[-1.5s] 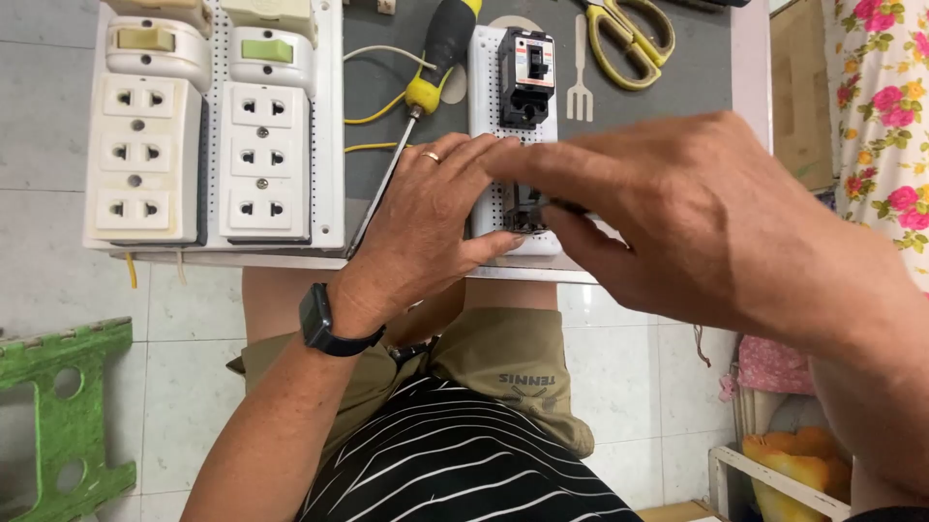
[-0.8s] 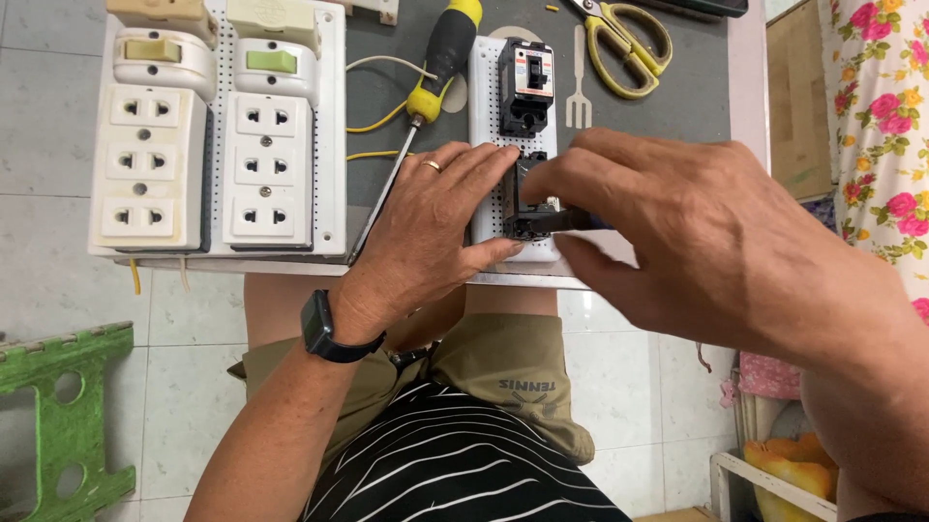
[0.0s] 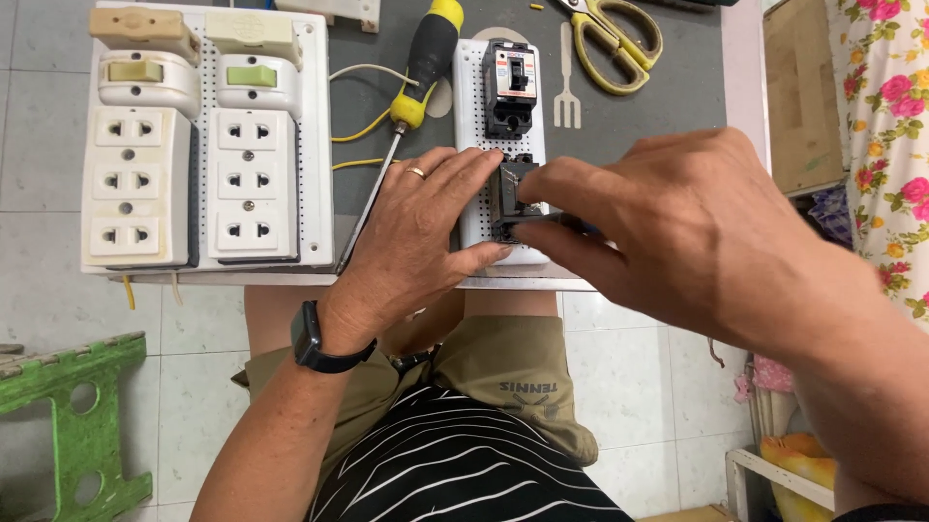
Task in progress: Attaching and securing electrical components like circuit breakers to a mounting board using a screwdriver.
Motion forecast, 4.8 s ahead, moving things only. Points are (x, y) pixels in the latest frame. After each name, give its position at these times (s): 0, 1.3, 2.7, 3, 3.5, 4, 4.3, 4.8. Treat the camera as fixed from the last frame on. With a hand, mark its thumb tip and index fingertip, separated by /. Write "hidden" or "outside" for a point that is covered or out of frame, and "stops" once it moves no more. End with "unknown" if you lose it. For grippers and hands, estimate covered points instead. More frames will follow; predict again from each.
black precision screwdriver with blue end: (572, 222) (665, 167) hidden hidden hidden hidden hidden hidden
left hand: (503, 250)/(496, 153) (520, 268)/(517, 173) (516, 276)/(510, 177) (515, 274)/(506, 173) (512, 277)/(506, 177) (513, 275)/(503, 176) (520, 267)/(507, 171) (516, 271)/(506, 168)
right hand: (521, 232)/(538, 201) (542, 229)/(509, 194) (566, 251)/(477, 236) (512, 246)/(525, 216) (538, 229)/(506, 212) (548, 257)/(529, 240) (562, 246)/(520, 238) (541, 228)/(520, 202)

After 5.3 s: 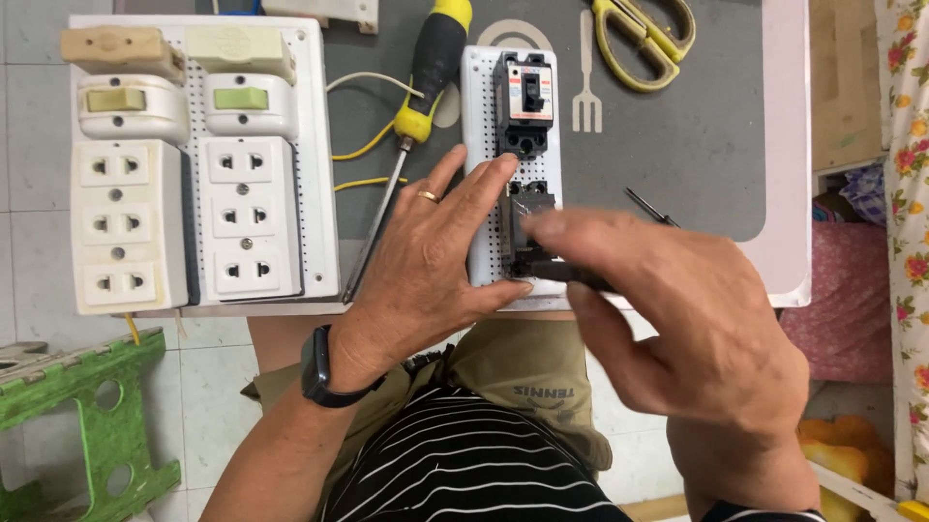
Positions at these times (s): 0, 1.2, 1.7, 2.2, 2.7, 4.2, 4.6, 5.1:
black precision screwdriver with blue end: (578, 274) (604, 259) (572, 271) hidden hidden (550, 285) stops
left hand: (527, 294)/(502, 159) (523, 294)/(500, 161) (524, 290)/(509, 174) (525, 291)/(512, 176) stops
right hand: (581, 275)/(545, 232) (538, 251)/(576, 207) (569, 263)/(520, 238) (543, 283)/(504, 268) (561, 289)/(511, 265) (547, 278)/(502, 240) (580, 248)/(548, 227) (523, 282)/(530, 234)

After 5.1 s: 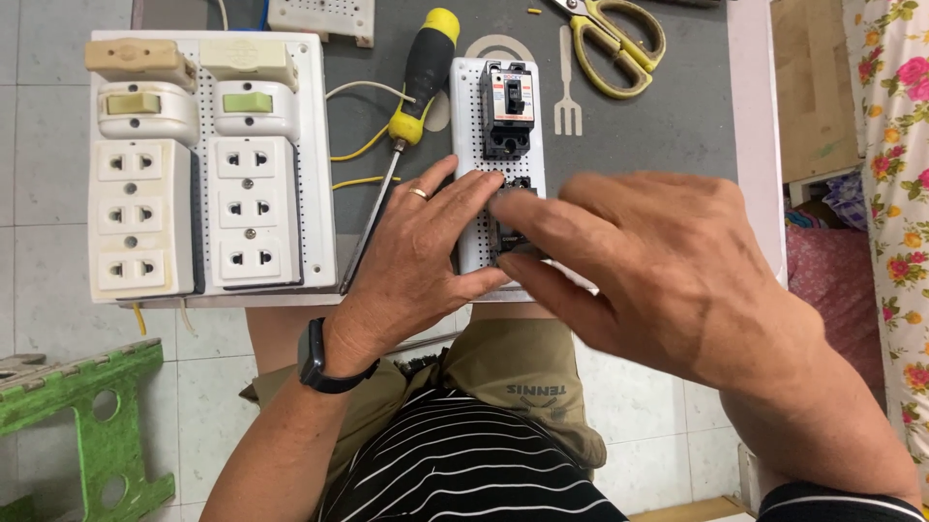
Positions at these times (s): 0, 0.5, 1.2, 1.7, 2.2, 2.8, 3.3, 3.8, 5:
black precision screwdriver with blue end: (528, 251) (533, 253) (540, 256) (558, 254) hidden hidden hidden (548, 252) (527, 267)
right hand: (501, 250)/(505, 206) (510, 242)/(518, 221) (478, 280)/(488, 203) (497, 246)/(485, 200) (507, 252)/(484, 214) (553, 224)/(492, 208) (508, 227)/(509, 214) (500, 275)/(507, 211) (538, 272)/(488, 243)

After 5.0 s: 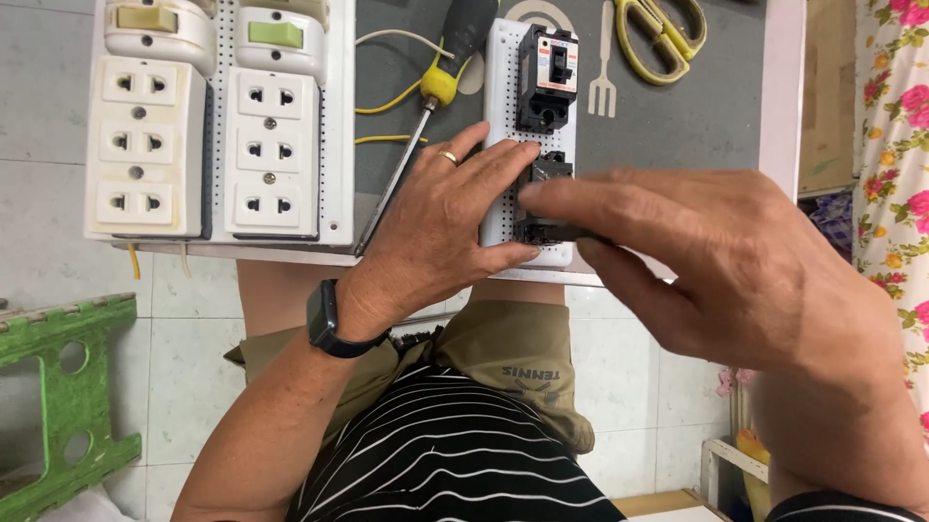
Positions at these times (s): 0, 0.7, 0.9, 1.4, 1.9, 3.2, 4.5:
black precision screwdriver with blue end: (578, 233) (608, 219) (587, 232) (626, 225) (597, 221) hidden (587, 228)
right hand: (587, 240)/(541, 203) (579, 224)/(572, 177) (588, 249)/(556, 208) (591, 233)/(597, 172) (585, 226)/(535, 171) (549, 275)/(555, 208) (539, 254)/(556, 187)

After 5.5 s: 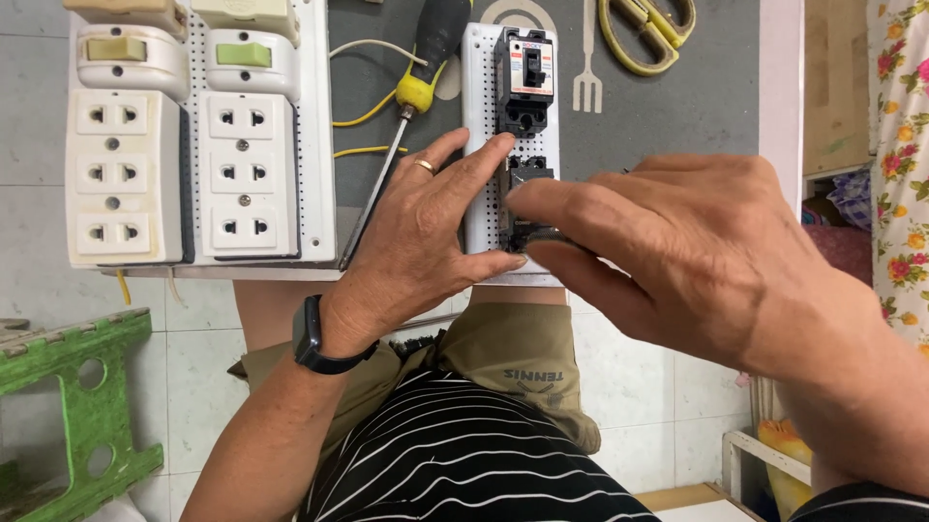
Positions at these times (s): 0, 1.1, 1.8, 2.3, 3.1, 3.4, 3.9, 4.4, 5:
black precision screwdriver with blue end: (549, 235) (605, 132) (590, 114) (706, 116) (649, 148) (649, 179) (581, 121) (608, 124) (583, 151)
left hand: (517, 267)/(503, 138) (522, 261)/(501, 134) (521, 262)/(500, 130) (511, 272)/(505, 130) (522, 243)/(509, 131) (523, 269)/(504, 126) (523, 251)/(495, 118) (517, 254)/(502, 124) (517, 262)/(507, 131)
right hand: (533, 235)/(525, 206) (580, 110)/(576, 68) (563, 99)/(542, 61) (726, 91)/(755, 56) (663, 157)/(657, 111) (613, 190)/(623, 145) (568, 92)/(548, 91) (617, 55)/(586, 23) (592, 67)/(556, 98)

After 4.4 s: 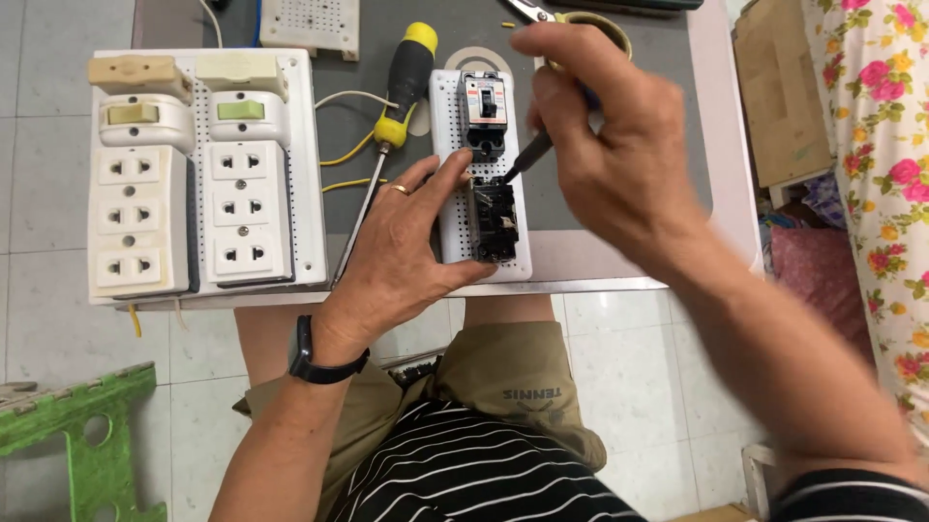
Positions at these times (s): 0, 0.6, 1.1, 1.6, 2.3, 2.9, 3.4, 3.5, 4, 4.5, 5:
black precision screwdriver with blue end: (549, 136) (520, 158) (532, 144) (533, 144) (543, 160) (540, 132) (544, 148) (541, 144) (543, 146) (545, 143) (536, 144)
right hand: (546, 76)/(516, 53) (510, 83)/(493, 115) (593, 51)/(542, 74) (510, 61)/(554, 70) (505, 117)/(525, 102) (498, 148)/(494, 93) (522, 121)/(500, 100) (538, 126)/(493, 86) (506, 136)/(518, 115) (500, 128)/(515, 92) (494, 153)/(487, 103)

